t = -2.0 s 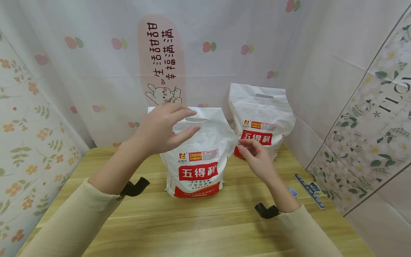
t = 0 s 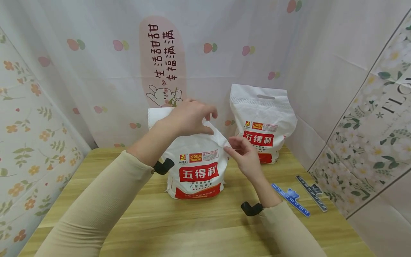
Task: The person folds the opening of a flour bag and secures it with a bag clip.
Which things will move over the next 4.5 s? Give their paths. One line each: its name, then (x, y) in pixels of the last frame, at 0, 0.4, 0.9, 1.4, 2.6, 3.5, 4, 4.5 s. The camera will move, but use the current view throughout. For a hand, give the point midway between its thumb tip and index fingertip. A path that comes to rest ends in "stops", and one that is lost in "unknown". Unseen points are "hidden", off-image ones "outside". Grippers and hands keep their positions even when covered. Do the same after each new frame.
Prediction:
left hand: (215, 128) (213, 129) (209, 133) stops
right hand: (229, 144) (227, 145) (226, 150) (228, 150) (225, 149) (213, 138) (218, 142) (225, 147)

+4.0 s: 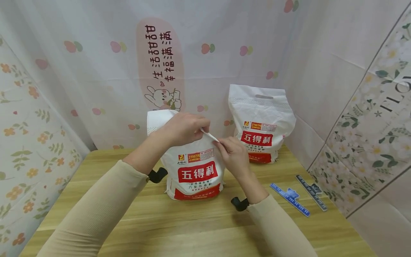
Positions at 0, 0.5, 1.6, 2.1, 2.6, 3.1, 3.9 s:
right hand: (217, 143) (224, 147) (226, 153) (229, 154) (271, 167) (292, 191) (293, 196)

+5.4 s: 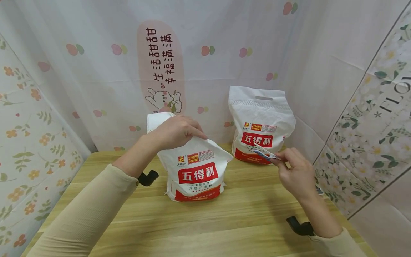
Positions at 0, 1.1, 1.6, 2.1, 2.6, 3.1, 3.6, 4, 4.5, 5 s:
bright blue bag clip: (267, 156) (223, 146) (215, 144) (210, 142) (210, 140) (214, 142) stops
left hand: (202, 138) (203, 135) (203, 134) (203, 134) (204, 134) (204, 134) (205, 129) (207, 123) (206, 121) (200, 118)
right hand: (277, 159) (233, 150) (225, 146) (220, 144) (218, 145) (226, 147) (233, 156) stops

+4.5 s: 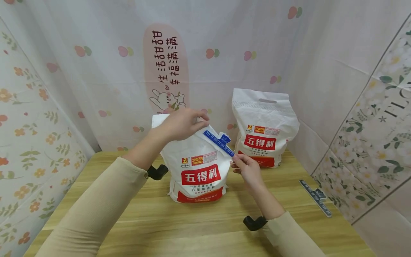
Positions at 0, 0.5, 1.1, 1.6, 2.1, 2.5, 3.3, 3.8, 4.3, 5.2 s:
left hand: (210, 123) (204, 119) (174, 114) (168, 112) (156, 118) (162, 141) (163, 144) (164, 148) (166, 151) (192, 177)
right hand: (236, 157) (235, 157) (236, 157) (235, 158) (236, 157) (236, 157) (235, 158) (232, 153) (231, 154) (216, 173)

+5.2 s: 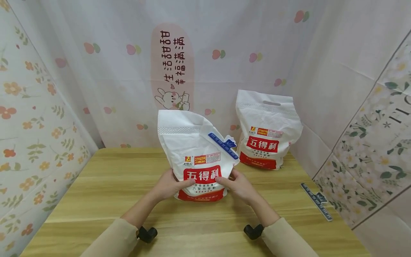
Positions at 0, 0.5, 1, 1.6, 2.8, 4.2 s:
white and red flour bag: (198, 156) (196, 155) (188, 153) (173, 149) (150, 142) (141, 133)
left hand: (195, 176) (193, 175) (185, 173) (171, 167) (149, 157) (139, 147)
right hand: (219, 173) (218, 170) (209, 167) (194, 162) (176, 152) (168, 144)

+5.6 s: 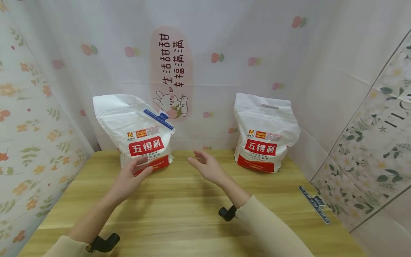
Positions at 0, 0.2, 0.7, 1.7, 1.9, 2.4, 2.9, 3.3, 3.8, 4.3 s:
white and red flour bag: (265, 133) (265, 133) (265, 133) (264, 133) (264, 133) (264, 133) (262, 135) (259, 137) (252, 141) (244, 145)
left hand: (153, 163) (171, 165) (211, 156) (247, 137) (249, 137) (249, 138) (248, 143) (244, 147) (238, 154) (229, 160)
right hand: (193, 155) (205, 159) (251, 154) (289, 145) (285, 144) (279, 146) (278, 149) (275, 152) (270, 158) (263, 161)

